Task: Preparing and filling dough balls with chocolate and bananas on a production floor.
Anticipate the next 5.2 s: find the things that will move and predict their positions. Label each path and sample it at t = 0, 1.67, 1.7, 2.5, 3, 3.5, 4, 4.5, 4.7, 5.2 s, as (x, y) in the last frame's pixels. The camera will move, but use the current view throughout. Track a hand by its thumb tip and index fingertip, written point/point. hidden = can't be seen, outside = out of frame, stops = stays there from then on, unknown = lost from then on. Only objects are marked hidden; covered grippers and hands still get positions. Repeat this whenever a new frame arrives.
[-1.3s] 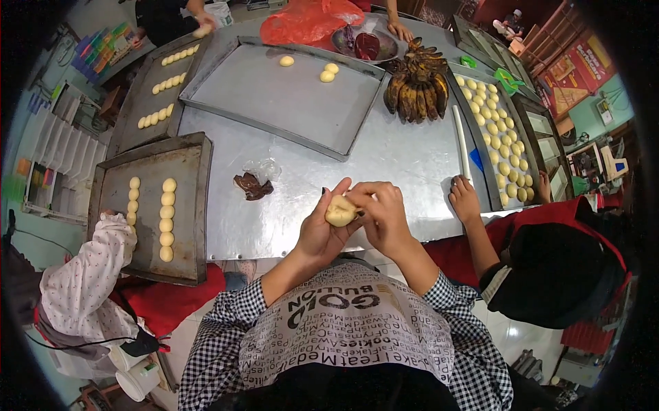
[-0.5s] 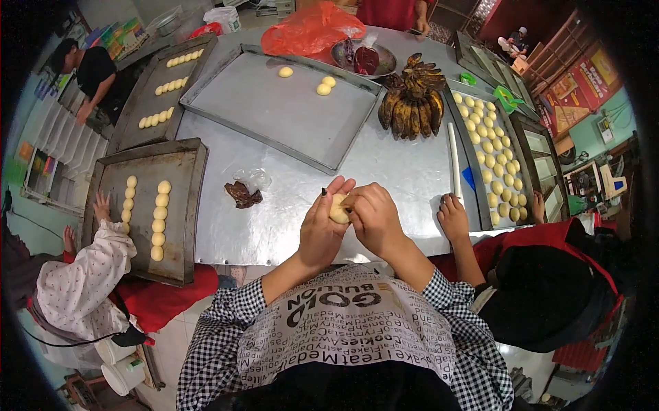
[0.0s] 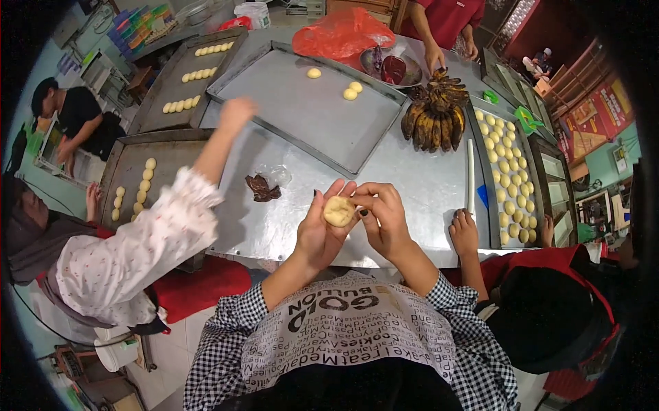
yellow filled dough ball: (339, 212) (331, 253) (334, 254) (353, 243) (361, 225) (385, 208) hidden hidden hidden hidden
left hand: (316, 192)/(342, 182) (316, 225)/(350, 221) (318, 225)/(352, 223) (343, 220)/(365, 210) (324, 205)/(321, 186) (308, 221)/(307, 205) (304, 229)/(305, 215) stops
right hand: (358, 213)/(355, 203) (347, 257)/(341, 245) (348, 259)/(342, 246) (368, 232)/(370, 203) (372, 217)/(360, 210) (393, 201)/(396, 191) (373, 204)/(375, 201) (374, 210)/(376, 207) (380, 207)/(383, 205) (379, 204)/(381, 202)

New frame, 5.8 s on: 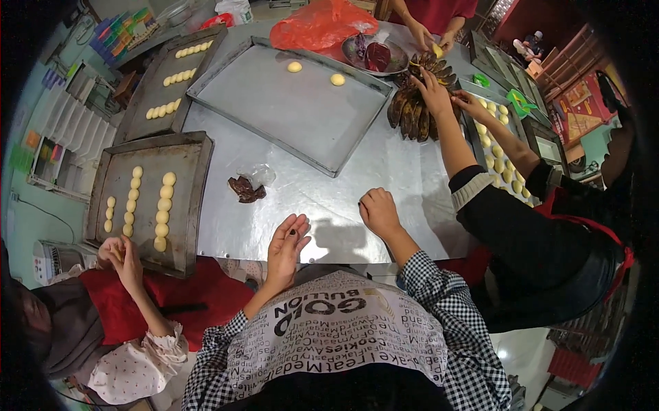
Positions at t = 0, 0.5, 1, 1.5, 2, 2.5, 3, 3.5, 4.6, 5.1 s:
yellow filled dough ball: hidden hidden hidden hidden (383, 208) (391, 196) (340, 207) (263, 212) (137, 146) (120, 173)
left hand: (293, 232)/(294, 215) (295, 226)/(297, 211) (301, 227)/(303, 212) (301, 232)/(304, 216) (297, 238)/(300, 222) (295, 248)/(297, 230) (304, 235)/(311, 215) (252, 210)/(262, 197) (131, 147)/(135, 143) (117, 170)/(120, 171)
right hand: (363, 205)/(364, 202) (364, 209)/(365, 206) (370, 207)/(371, 204) (374, 203)/(376, 200) (395, 201)/(394, 191) (391, 194)/(388, 189) (349, 209)/(330, 189) (282, 223)/(253, 193) (313, 214)/(303, 205) (338, 222)/(333, 207)

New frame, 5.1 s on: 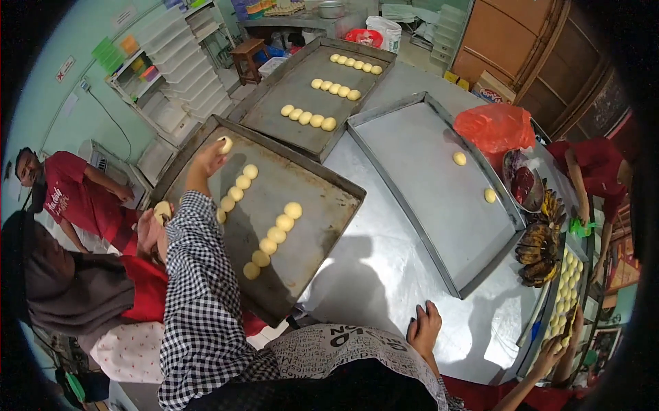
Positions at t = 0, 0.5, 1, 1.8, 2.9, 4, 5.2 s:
yellow filled dough ball: (223, 145) (208, 172) (208, 174) (206, 175) (203, 165) stops
yellow piece of dough: (490, 195) (490, 195) (490, 195) (490, 195) (490, 195) (483, 199) (478, 353)
left hand: (220, 137)/(222, 139) (210, 171)/(210, 167) (208, 173)/(213, 167) (212, 174)/(212, 171) (334, 127)/(319, 93) (401, 288)/(399, 258) (459, 323)/(477, 319)
right hand: (416, 322)/(420, 308) (418, 325)/(422, 312) (418, 326)/(423, 313) (419, 324)/(425, 312) (412, 322)/(416, 308) (479, 203)/(483, 197) (464, 341)/(480, 314)

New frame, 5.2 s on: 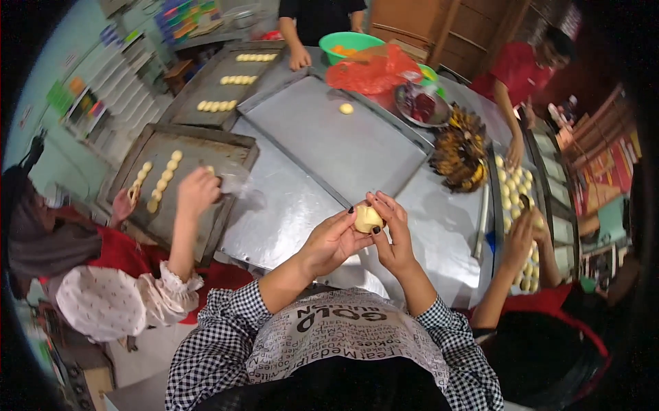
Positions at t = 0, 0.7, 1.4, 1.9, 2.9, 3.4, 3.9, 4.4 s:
yellow piece of dough: (367, 219) (352, 250) (347, 247) (357, 257) (341, 237) (347, 253) (350, 249) (341, 250)
left hand: (350, 207)/(376, 206) (347, 243)/(361, 233) (335, 233)/(358, 230) (352, 240)/(367, 239) (329, 223)/(354, 223) (346, 241)/(360, 237) (343, 243)/(363, 239) (337, 259)/(354, 240)
right hand: (371, 228)/(373, 198) (372, 241)/(363, 223) (352, 251)/(359, 224) (363, 258)/(364, 235) (355, 248)/(358, 218) (363, 255)/(361, 227) (362, 246)/(362, 227) (365, 234)/(350, 224)

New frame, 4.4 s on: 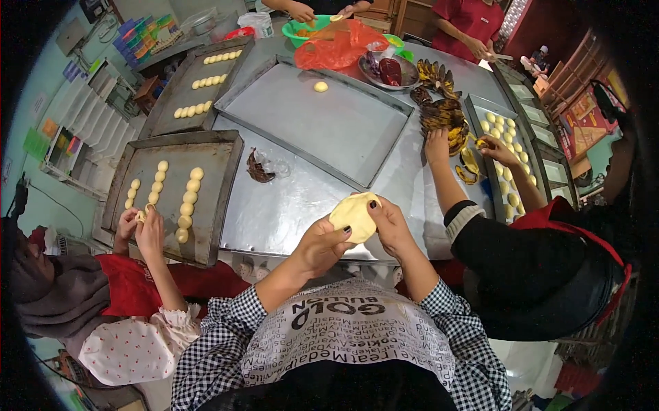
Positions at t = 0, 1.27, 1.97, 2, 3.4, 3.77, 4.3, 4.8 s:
yellow piece of dough: (355, 218) (237, 220) (316, 190) (317, 190) (348, 212) (353, 209) (363, 206) (364, 205)
chocolate piping bag: (259, 169) (268, 179) (369, 225) (367, 223) (376, 217) (383, 215) (389, 212) (388, 206)
left hand: (350, 231)/(361, 210) (229, 236)/(233, 214) (304, 202)/(315, 181) (306, 202)/(316, 182) (317, 200)/(355, 199) (324, 195)/(362, 198) (333, 192)/(370, 194) (335, 191)/(371, 193)
right hand: (370, 201)/(353, 195) (276, 187)/(277, 180) (368, 235)/(380, 221) (365, 235)/(379, 218) (380, 229)/(373, 211) (379, 226)/(381, 213) (385, 219)/(386, 208) (390, 211)/(388, 201)

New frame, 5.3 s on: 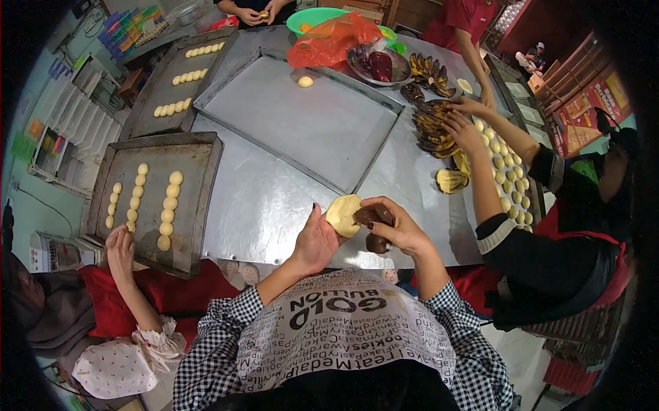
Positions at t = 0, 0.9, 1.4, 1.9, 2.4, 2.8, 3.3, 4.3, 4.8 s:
yellow piece of dough: (345, 216) (350, 216) (353, 218) (356, 223) (359, 221) (361, 215) (363, 213) (324, 214) (310, 214)
chocolate piping bag: (376, 220) (372, 214) (375, 215) (374, 219) (380, 217) (383, 212) (383, 208) (346, 197) (331, 206)
left hand: (315, 202)/(351, 202) (317, 201)/(357, 203) (321, 202)/(359, 205) (329, 204)/(366, 211) (332, 202)/(370, 209) (333, 198)/(370, 202) (335, 195)/(373, 200) (293, 196)/(336, 199) (280, 198)/(322, 201)
right hand: (371, 228)/(363, 204) (376, 219)/(367, 202) (382, 218)/(371, 204) (381, 221)/(371, 210) (383, 218)/(375, 208) (390, 216)/(377, 204) (386, 212)/(378, 202) (350, 205)/(335, 193) (333, 212)/(324, 200)

